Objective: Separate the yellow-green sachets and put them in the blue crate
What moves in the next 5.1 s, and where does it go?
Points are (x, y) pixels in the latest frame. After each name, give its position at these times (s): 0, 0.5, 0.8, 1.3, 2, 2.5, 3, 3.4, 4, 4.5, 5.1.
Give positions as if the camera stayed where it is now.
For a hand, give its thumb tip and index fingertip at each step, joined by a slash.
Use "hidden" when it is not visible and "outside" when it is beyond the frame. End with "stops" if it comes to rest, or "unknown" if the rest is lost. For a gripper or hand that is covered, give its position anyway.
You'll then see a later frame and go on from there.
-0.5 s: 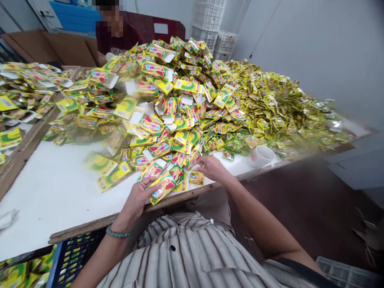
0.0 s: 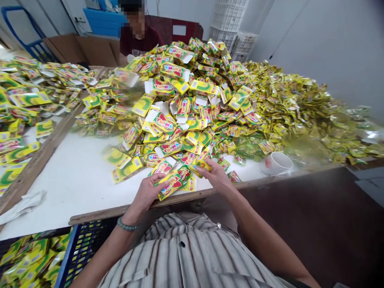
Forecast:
yellow-green carton: (173, 182) (172, 185) (171, 182) (167, 189) hidden hidden hidden hidden hidden hidden hidden
yellow-green carton: hidden hidden hidden hidden (188, 162) (189, 165) (177, 165) (177, 181) (175, 181) (177, 187) (176, 185)
small yellow sachet: (201, 166) (185, 173) hidden hidden hidden hidden hidden hidden hidden hidden hidden
small bunch of green sachets: hidden hidden hidden hidden hidden (223, 163) (217, 160) (207, 171) (205, 169) (189, 172) (187, 171)
right hand: (197, 170)/(199, 172) (183, 179)/(187, 173) (184, 168)/(186, 165) (176, 181)/(174, 170) (198, 162)/(202, 147) (194, 172)/(195, 160) (214, 157)/(220, 158) (204, 168)/(206, 173) (201, 170)/(201, 168) (187, 176)/(184, 169) (223, 147)/(225, 144)

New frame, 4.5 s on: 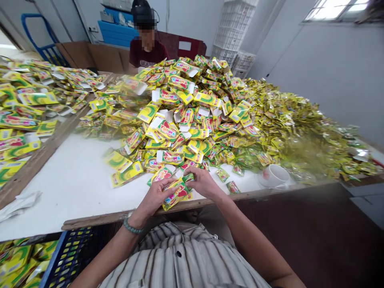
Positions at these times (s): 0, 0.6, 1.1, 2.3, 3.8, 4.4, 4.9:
small yellow sachet: hidden (227, 155) (219, 170) (208, 201) (189, 179) (190, 180) (185, 183)
left hand: (180, 188)/(179, 181) (179, 184)/(177, 175) (179, 184)/(177, 176) (173, 185)/(171, 177) (177, 187)/(177, 179) stops
right hand: (186, 183)/(184, 176) (222, 156)/(224, 153) (215, 166)/(213, 167) (213, 200)/(205, 200) (188, 180)/(192, 183) (185, 184)/(189, 183) (184, 184)/(185, 191)

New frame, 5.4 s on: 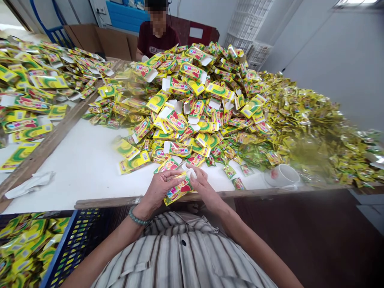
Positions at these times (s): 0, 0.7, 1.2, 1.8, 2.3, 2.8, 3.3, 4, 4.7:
yellow-green carton: (127, 149) (127, 149) (127, 149) (127, 149) (122, 148) (112, 139) (161, 177) (186, 188) (192, 184)
yellow-green carton: (134, 162) (134, 162) (134, 162) (112, 172) (109, 172) stops
small yellow sachet: hidden hidden hidden (143, 145) (149, 147) (167, 156) (204, 163) (205, 174) hidden
left hand: (186, 178)/(184, 173) (186, 189)/(186, 183) (94, 117)/(78, 110) (106, 176)/(117, 169) (120, 150)/(109, 136) (113, 145)/(96, 125) (158, 176)/(156, 165) (197, 188)/(194, 181) (200, 184)/(196, 172)
right hand: (188, 178)/(182, 176) (182, 179)/(181, 190) (185, 176)/(181, 176) (148, 151)/(141, 144) (148, 150)/(148, 152) (166, 155)/(172, 160) (202, 162)/(200, 162) (211, 171)/(209, 175) (227, 169)/(233, 165)

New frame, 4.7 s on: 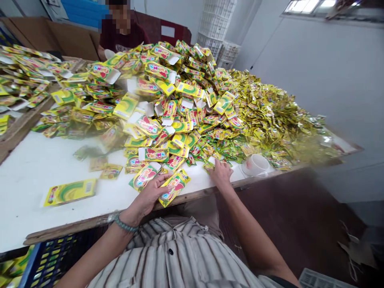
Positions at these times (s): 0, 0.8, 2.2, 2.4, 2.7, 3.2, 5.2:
yellow-green carton: (173, 187) (167, 192) (163, 194) (159, 195) hidden hidden hidden
small bunch of green sachets: (211, 164) (185, 179) hidden hidden hidden hidden hidden
small bunch of yellow-green sachets: hidden hidden hidden hidden (194, 157) (203, 162) (186, 176)
left hand: (176, 187)/(174, 175) (173, 190)/(173, 179) (168, 189)/(169, 182) (164, 189)/(164, 183) unknown
right hand: (207, 167)/(212, 162) (185, 179)/(180, 176) (169, 186)/(171, 169) (165, 187)/(162, 167) (191, 157)/(191, 150) (203, 162)/(202, 164) (185, 168)/(190, 172)

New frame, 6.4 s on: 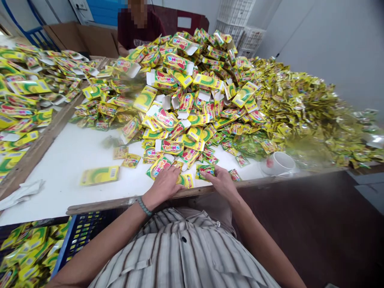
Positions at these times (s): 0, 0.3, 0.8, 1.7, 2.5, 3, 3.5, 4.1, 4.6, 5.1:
yellow-green carton: (182, 181) (180, 181) (168, 176) (176, 184) (172, 185) (166, 184) hidden hidden hidden hidden
small bunch of yellow-green sachets: (205, 171) (208, 174) (191, 179) (192, 169) hidden hidden hidden hidden hidden hidden
small bunch of green sachets: hidden hidden hidden hidden hidden hidden (228, 153) (221, 160) (205, 165) (187, 172)
left hand: (183, 184)/(181, 174) (179, 184)/(181, 172) (170, 164)/(169, 170) (185, 177)/(181, 173) (181, 181)/(182, 176) (170, 174)/(169, 170) (122, 141)/(117, 136) (175, 171)/(177, 165) (170, 167)/(168, 160) (179, 176)/(177, 166)
right hand: (201, 171)/(205, 174) (205, 173)/(210, 178) (190, 182)/(185, 181) (189, 172)/(190, 173) (180, 177)/(178, 182) (175, 174)/(176, 174) (226, 155)/(226, 151) (220, 160)/(216, 156) (209, 160)/(208, 161) (191, 167)/(191, 165)

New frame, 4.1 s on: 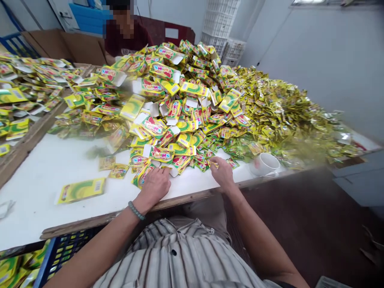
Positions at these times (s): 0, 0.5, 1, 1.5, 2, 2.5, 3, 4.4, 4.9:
yellow-green carton: (143, 175) (143, 175) (143, 175) (143, 175) (143, 175) (144, 180) (152, 187) (155, 194) hidden
small yellow sachet: (165, 169) (162, 173) (166, 180) (167, 187) hidden hidden hidden hidden hidden
small bunch of green sachets: (212, 164) (196, 170) (178, 178) (174, 186) (170, 186) (175, 172) (169, 171) hidden hidden
left hand: (166, 178)/(168, 172) (160, 174)/(159, 167) (170, 184)/(167, 174) (169, 180)/(171, 178) (168, 186)/(164, 176) (147, 179)/(141, 177) (152, 182)/(150, 180) (160, 188)/(162, 181) unknown
right hand: (210, 164)/(207, 160) (200, 165)/(199, 166) (182, 173)/(182, 171) (181, 176)/(172, 179) (169, 185)/(173, 185) (170, 171)/(173, 172) (163, 173)/(168, 175) (165, 182)/(165, 192) (193, 164)/(191, 162)

